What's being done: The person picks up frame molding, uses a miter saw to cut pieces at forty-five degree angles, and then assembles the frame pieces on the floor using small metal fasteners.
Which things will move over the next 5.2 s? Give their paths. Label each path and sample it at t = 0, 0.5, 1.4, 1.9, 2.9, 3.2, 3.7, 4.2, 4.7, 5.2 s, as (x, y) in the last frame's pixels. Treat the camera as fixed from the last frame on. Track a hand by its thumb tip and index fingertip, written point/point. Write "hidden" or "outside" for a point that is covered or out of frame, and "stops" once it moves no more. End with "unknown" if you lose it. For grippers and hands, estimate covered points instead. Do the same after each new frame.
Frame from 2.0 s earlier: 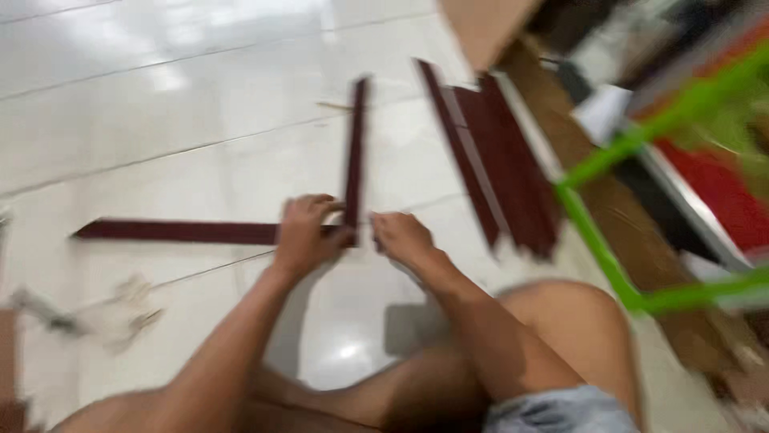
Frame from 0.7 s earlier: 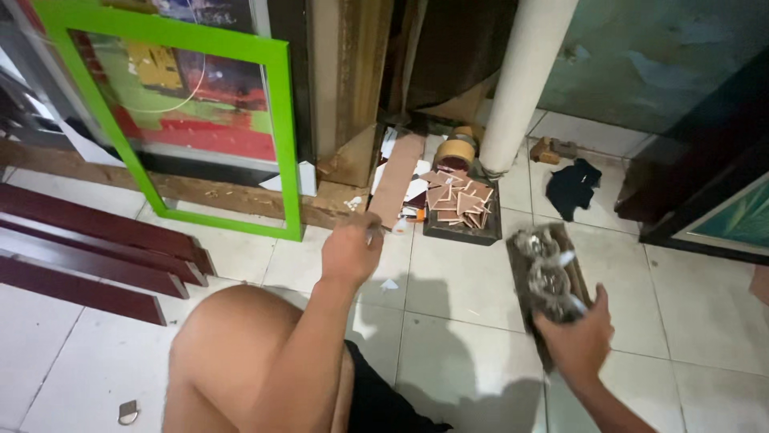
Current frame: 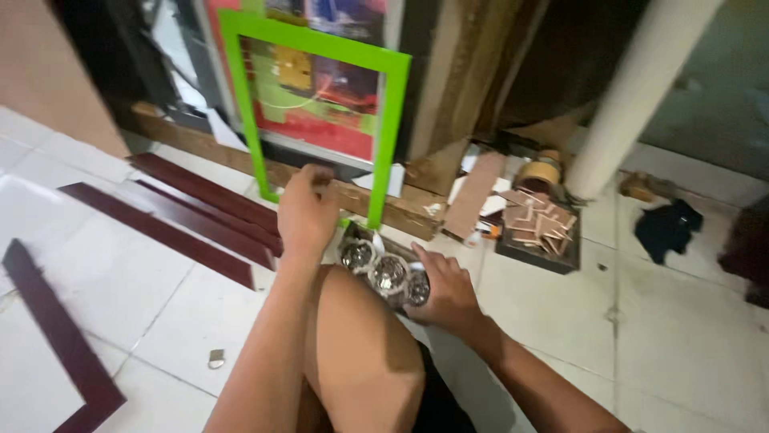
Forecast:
long dark red frame molding: (87, 419) (87, 419) (87, 419) (87, 419) (87, 419) (87, 419) (87, 419) (87, 419) (87, 419) outside
wooden tray with cups of fasteners: (386, 272) (364, 253) (346, 241) stops
small white glue bottle: (484, 229) (484, 229) (470, 243) (202, 299) (86, 396) (76, 407) (129, 409) (117, 417) (96, 419) (135, 308)
left hand: (337, 189)/(333, 180) (316, 233)/(315, 229) (321, 233)/(321, 231) (220, 310)/(214, 274) (108, 401)/(102, 374) (94, 409)/(90, 381) (157, 407)/(159, 389) (143, 414)/(139, 400) (125, 415)/(108, 403) outside/(31, 429)
right hand: (408, 311)/(415, 243) (409, 239)/(409, 234) (476, 224)/(482, 226) (162, 279)/(174, 265) (70, 399)/(62, 376) (79, 409)/(65, 396) (104, 421)/(107, 411) (103, 411)/(100, 411) (84, 420)/(73, 405) (131, 320)/(121, 303)

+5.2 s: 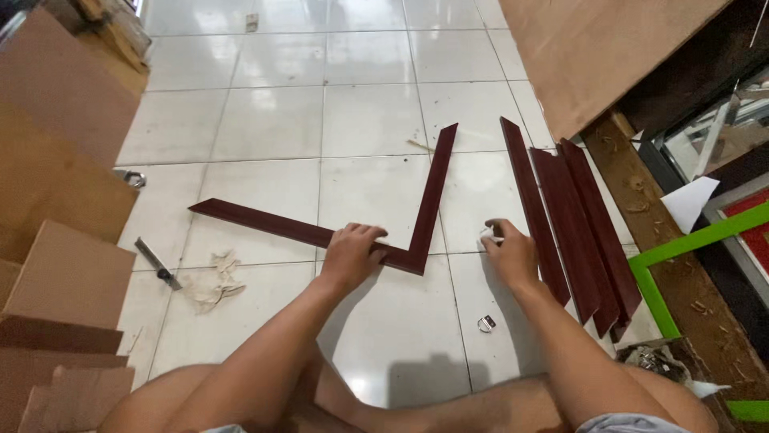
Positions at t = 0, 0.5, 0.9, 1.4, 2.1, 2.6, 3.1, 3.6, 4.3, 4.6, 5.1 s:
long dark red frame molding: (305, 233) (298, 238) (285, 254) (280, 260) (279, 254) (296, 239) (299, 241) (289, 242) stops
left hand: (386, 254)/(387, 235) (396, 272)/(400, 251) (385, 285)/(381, 268) (372, 293)/(372, 267) (377, 294)/(377, 269) (385, 288)/(387, 270) (388, 272)/(388, 262) (395, 273)/(392, 255) (399, 284)/(398, 264) stops
right hand: (480, 242)/(485, 225) (448, 261)/(461, 263) (415, 264)/(432, 259) (420, 269)/(436, 256) (387, 283)/(391, 283) (398, 270)/(402, 280) (426, 258)/(440, 259) (424, 257)/(437, 257) (416, 261)/(420, 282) stops

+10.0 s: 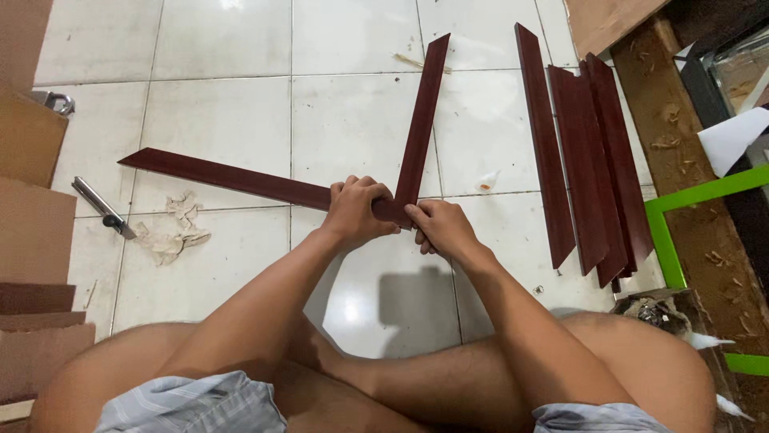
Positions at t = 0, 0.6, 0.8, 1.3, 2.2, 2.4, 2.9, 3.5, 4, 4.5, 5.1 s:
left hand: (394, 230)/(391, 205) (396, 230)/(391, 204) (395, 229)/(390, 205) (394, 229)/(391, 204) (394, 229)/(388, 205) (394, 228)/(388, 206) (397, 230)/(403, 184) (398, 230)/(416, 206) (398, 230)/(413, 206) (399, 233)/(415, 193) (394, 230)/(388, 205)
right hand: (407, 207)/(413, 229) (407, 206)/(411, 228) (408, 207)/(412, 229) (408, 207)/(412, 230) (406, 207)/(411, 229) (406, 208)/(411, 230) (404, 208)/(411, 229) (407, 222)/(414, 236) (403, 219)/(408, 245) (407, 208)/(414, 240) (405, 208)/(411, 238)

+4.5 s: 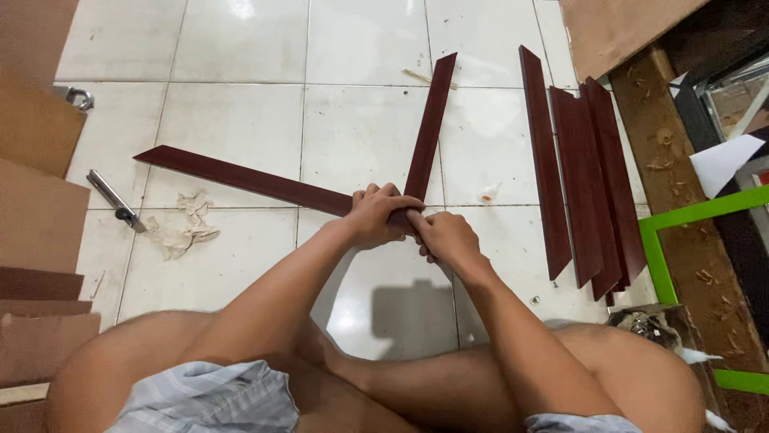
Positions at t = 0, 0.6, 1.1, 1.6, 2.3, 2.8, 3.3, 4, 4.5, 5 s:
left hand: (402, 239)/(419, 201) (398, 236)/(393, 211) (400, 237)/(393, 212) (402, 237)/(403, 199) (403, 239)/(418, 216) stops
right hand: (411, 215)/(417, 246) (409, 215)/(414, 244) (408, 214)/(413, 242) (411, 217)/(414, 242) (410, 229)/(413, 246) (406, 230)/(413, 248) (406, 226)/(409, 245) (413, 235)/(412, 245) (408, 230)/(410, 242) (408, 226)/(410, 243)

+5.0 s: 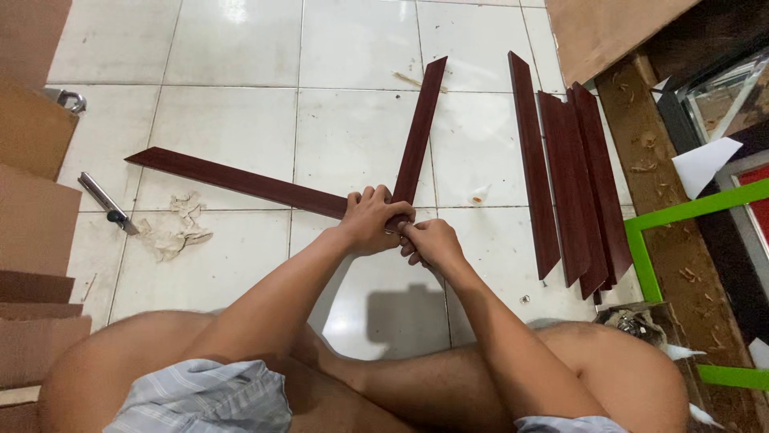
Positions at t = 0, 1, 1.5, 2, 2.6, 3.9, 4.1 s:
small white glue bottle: (479, 195) (479, 195) (479, 195) (434, 236) (426, 255) stops
right hand: (401, 228)/(403, 244) (399, 231)/(402, 244) (479, 208)/(506, 193) (427, 243)/(437, 227) (421, 261)/(425, 250) (417, 254)/(423, 250) (416, 253)/(423, 249)

